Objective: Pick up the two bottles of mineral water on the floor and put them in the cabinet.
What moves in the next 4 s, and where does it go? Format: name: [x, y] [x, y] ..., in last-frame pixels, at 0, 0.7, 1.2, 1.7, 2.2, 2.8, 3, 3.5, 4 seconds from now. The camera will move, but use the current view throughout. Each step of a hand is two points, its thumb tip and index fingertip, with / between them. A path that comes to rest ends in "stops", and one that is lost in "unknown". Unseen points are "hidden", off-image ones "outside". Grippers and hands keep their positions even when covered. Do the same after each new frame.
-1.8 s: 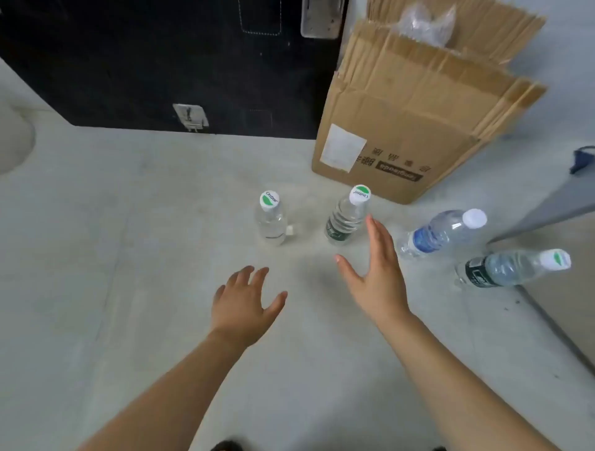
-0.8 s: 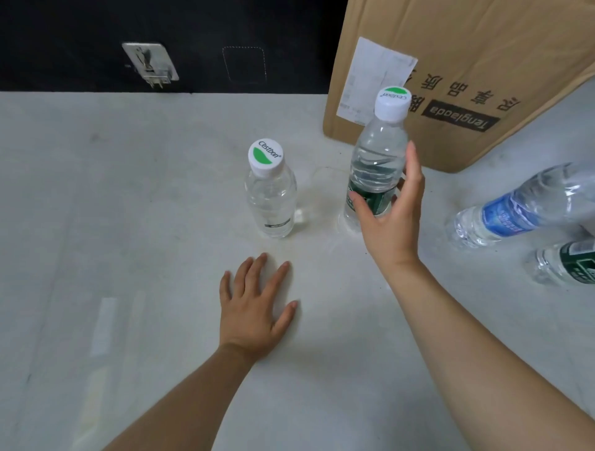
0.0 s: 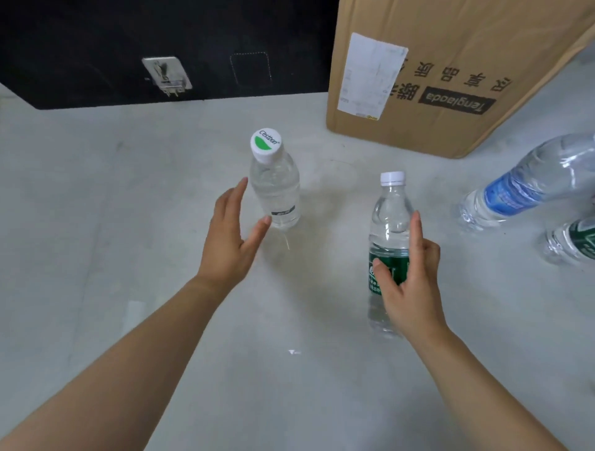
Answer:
clear water bottle with white-green cap: [275, 182] [293, 218] outside hidden hidden hidden hidden hidden hidden
green-label water bottle: [390, 253] [397, 269] hidden hidden hidden hidden hidden hidden hidden
left hand: [270, 214]/[248, 179] [308, 203]/[273, 176] [215, 370]/[81, 281] unknown
right hand: [374, 262]/[417, 214] [381, 264]/[413, 218] outside unknown

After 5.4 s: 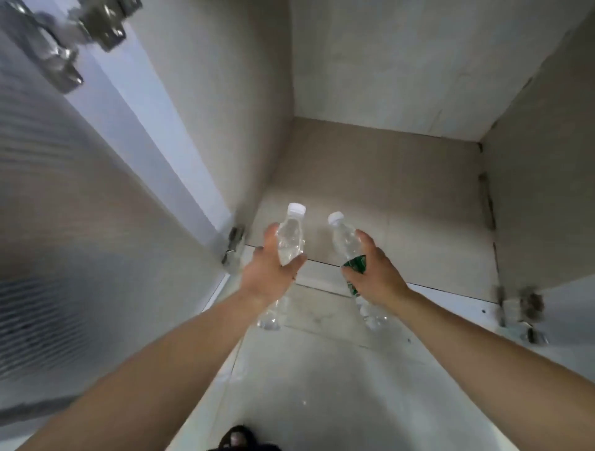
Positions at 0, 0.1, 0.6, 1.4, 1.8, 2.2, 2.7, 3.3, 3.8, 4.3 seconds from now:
clear water bottle with white-green cap: [284, 265] [290, 264] [286, 246] [290, 177] [282, 182] stops
green-label water bottle: [355, 270] [349, 266] [346, 258] [342, 245] [341, 246] [343, 251] [344, 248] [322, 189] stops
left hand: [304, 252]/[281, 223] [309, 254]/[288, 226] [301, 243]/[282, 212] [303, 186]/[284, 161] [299, 196]/[270, 167] [295, 238]/[280, 221] [292, 239]/[282, 228] [292, 239]/[283, 228] [293, 240]/[283, 226] [299, 271]/[287, 244]
right hand: [344, 265]/[358, 229] [339, 261]/[351, 230] [338, 254]/[349, 230] [333, 250]/[346, 228] [333, 246]/[347, 225] [333, 248]/[349, 225] [332, 239]/[344, 216] [313, 203]/[332, 176] [327, 248]/[340, 231] [338, 263]/[351, 238]

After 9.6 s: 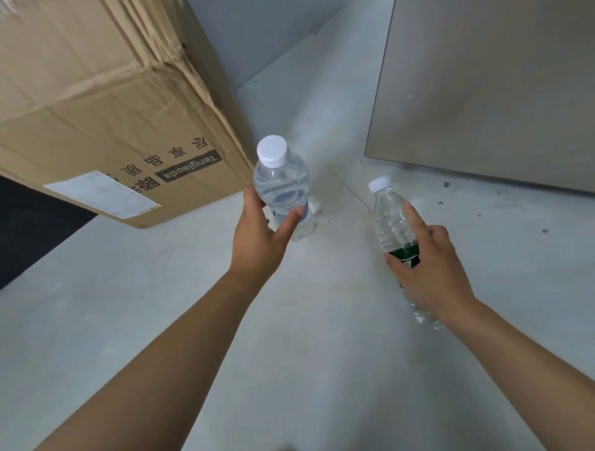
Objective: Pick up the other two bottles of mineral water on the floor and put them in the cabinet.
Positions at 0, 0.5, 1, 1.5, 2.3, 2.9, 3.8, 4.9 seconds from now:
blue-label water bottle: [284, 189] [315, 183] outside hidden hidden hidden hidden hidden
green-label water bottle: [403, 251] [420, 268] [388, 424] hidden hidden hidden hidden hidden
left hand: [302, 206]/[273, 180] [327, 182]/[296, 152] [44, 381]/outside unknown
right hand: [388, 252]/[410, 198] [403, 263]/[429, 214] [280, 399]/[345, 171] unknown

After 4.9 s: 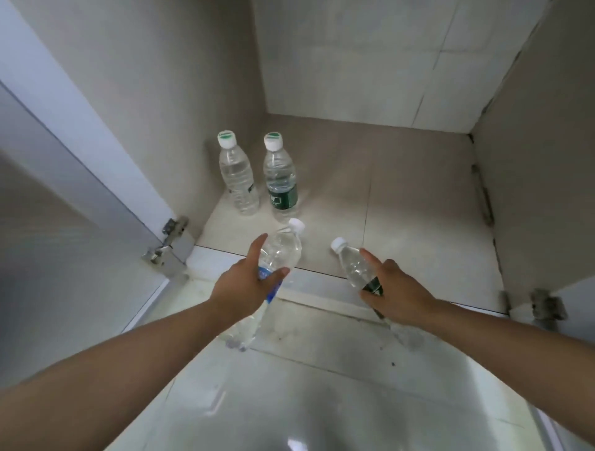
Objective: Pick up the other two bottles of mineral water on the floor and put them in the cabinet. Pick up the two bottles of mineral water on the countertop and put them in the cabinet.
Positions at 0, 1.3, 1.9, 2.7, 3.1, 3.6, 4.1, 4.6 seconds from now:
blue-label water bottle: [269, 279] [325, 200] stops
green-label water bottle: [372, 286] [405, 283] [403, 285] [379, 211] [379, 206] stops
left hand: [285, 263]/[264, 231] [339, 216]/[309, 172] [327, 273]/[319, 249] [323, 275]/[315, 262] [313, 280]/[310, 250] [177, 218]/[200, 184] unknown
right hand: [359, 288]/[362, 246] [389, 280]/[406, 247] [380, 277]/[392, 242] [367, 227]/[393, 187] [373, 279]/[399, 236] [325, 319]/[363, 225] unknown

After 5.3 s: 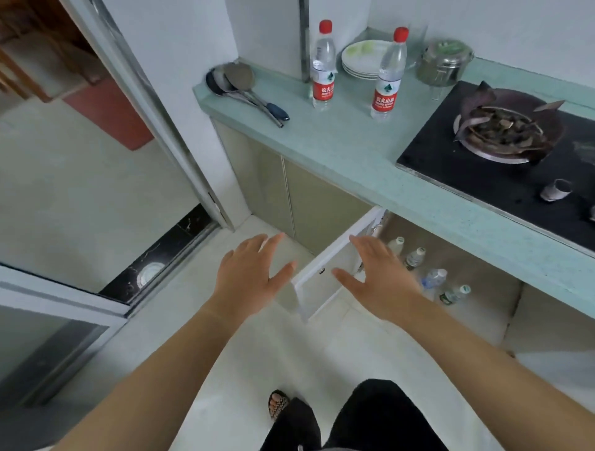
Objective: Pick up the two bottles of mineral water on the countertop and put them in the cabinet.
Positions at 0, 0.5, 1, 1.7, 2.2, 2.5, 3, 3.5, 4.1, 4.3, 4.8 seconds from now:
red-cap water bottle: [324, 69] [324, 69] [324, 69] [324, 69] [324, 69] [343, 64] [323, 107] [319, 126] [290, 215] [282, 277] [320, 360]
red-cap water bottle: [390, 75] [390, 75] [390, 75] [390, 75] [390, 75] [392, 69] [379, 117] [318, 175] [220, 315] [187, 399] outside
left hand: [292, 262]/[280, 230] [260, 148]/[257, 134] [269, 89]/[277, 82] [333, 28]/[341, 10] [352, 22]/[357, 11] [361, 23]/[364, 8] [360, 71]/[367, 65] [353, 103]/[368, 101] [311, 226]/[330, 231] [300, 311]/[323, 318] [367, 423]/[393, 424]
right hand: [333, 266]/[351, 231] [310, 163]/[334, 147] [311, 112]/[340, 103] [366, 59]/[401, 44] [378, 54]/[413, 30] [382, 47]/[412, 29] [380, 82]/[408, 70] [340, 134]/[370, 130] [249, 293]/[262, 330] [211, 390]/[221, 450] outside

